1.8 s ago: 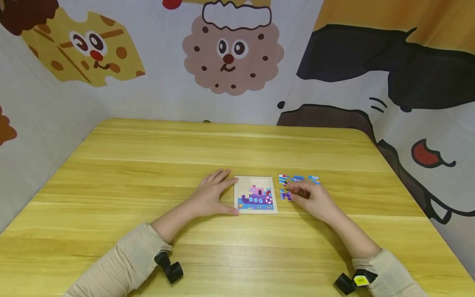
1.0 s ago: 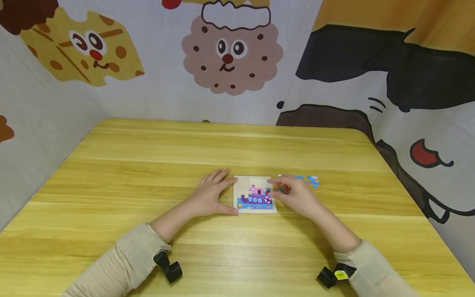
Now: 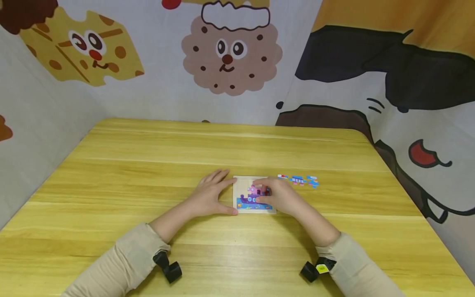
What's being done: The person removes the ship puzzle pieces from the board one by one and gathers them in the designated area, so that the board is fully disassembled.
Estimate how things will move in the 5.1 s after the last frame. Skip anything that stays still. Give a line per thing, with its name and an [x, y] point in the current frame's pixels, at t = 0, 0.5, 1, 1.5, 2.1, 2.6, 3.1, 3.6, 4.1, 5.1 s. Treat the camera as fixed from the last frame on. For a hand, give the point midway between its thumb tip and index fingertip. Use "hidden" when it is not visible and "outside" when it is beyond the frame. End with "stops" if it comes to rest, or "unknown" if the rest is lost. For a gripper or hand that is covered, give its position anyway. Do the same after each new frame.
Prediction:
pink ship cabin puzzle piece: [253, 191] [253, 191] [253, 190] [253, 191] [254, 190] [261, 191] [278, 189] [296, 191] [302, 192] [300, 195]
right hand: [255, 192] [255, 193] [255, 192] [256, 192] [256, 190] [264, 190] [280, 188] [299, 190] [306, 192] [304, 193]

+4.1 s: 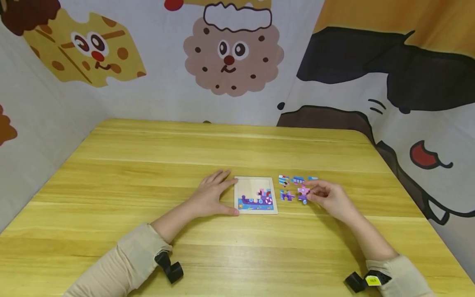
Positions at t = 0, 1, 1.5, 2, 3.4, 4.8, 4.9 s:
right hand: [307, 193] [305, 194] [305, 193] [292, 192] [269, 197] stops

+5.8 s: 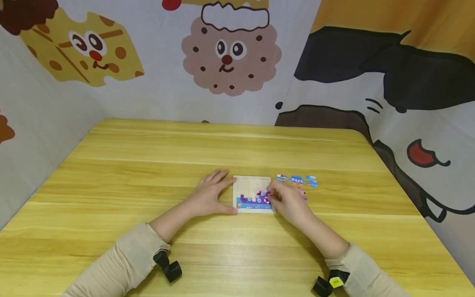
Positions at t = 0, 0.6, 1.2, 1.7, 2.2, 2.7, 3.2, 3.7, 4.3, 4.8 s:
purple, red and blue puzzle piece: [263, 193] [264, 192] [275, 190] [292, 189] [307, 191] [314, 193] stops
right hand: [270, 196] [269, 193] [280, 190] [298, 191] [312, 191] [320, 193] [322, 192] [321, 193] [321, 191] [317, 186]

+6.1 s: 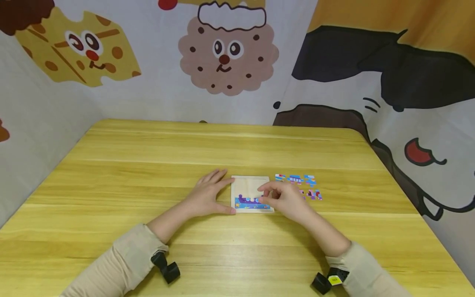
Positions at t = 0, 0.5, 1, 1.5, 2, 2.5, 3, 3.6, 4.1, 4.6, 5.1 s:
blue ship bow corner puzzle piece: [240, 202] [240, 202] [240, 202] [240, 202] [240, 202] [240, 202] [240, 201] [241, 201] [256, 201] [272, 202] [287, 203]
right hand: [260, 197] [248, 200] [245, 202] [243, 203] [243, 203] [243, 202] [243, 202] [245, 198] [260, 199] [278, 202] [292, 203]

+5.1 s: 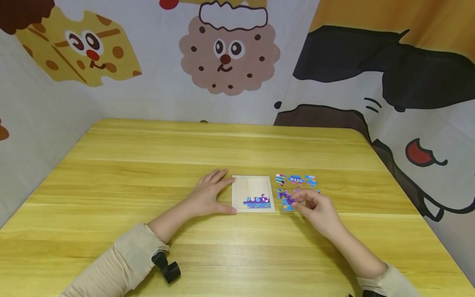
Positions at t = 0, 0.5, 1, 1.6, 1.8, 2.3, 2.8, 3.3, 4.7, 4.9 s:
blue ship bow corner puzzle piece: [288, 204] [287, 209] [286, 211] stops
right hand: [293, 204] [293, 210] [291, 212] [291, 212] [291, 213] [292, 212] [286, 203] [265, 201] [255, 204] [256, 204]

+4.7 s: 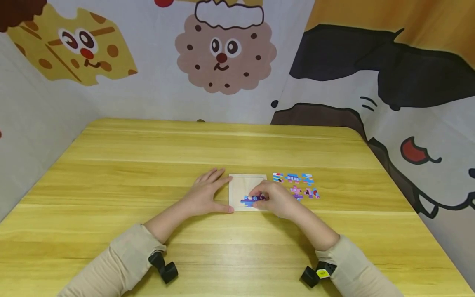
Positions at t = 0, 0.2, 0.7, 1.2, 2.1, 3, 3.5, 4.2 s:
purple and blue ship hull puzzle piece: [249, 201] [249, 201] [250, 200] [250, 201] [249, 200] [261, 199] [277, 201] [294, 205]
right hand: [253, 203] [253, 203] [253, 203] [253, 203] [254, 201] [266, 199] [283, 200] [300, 204]

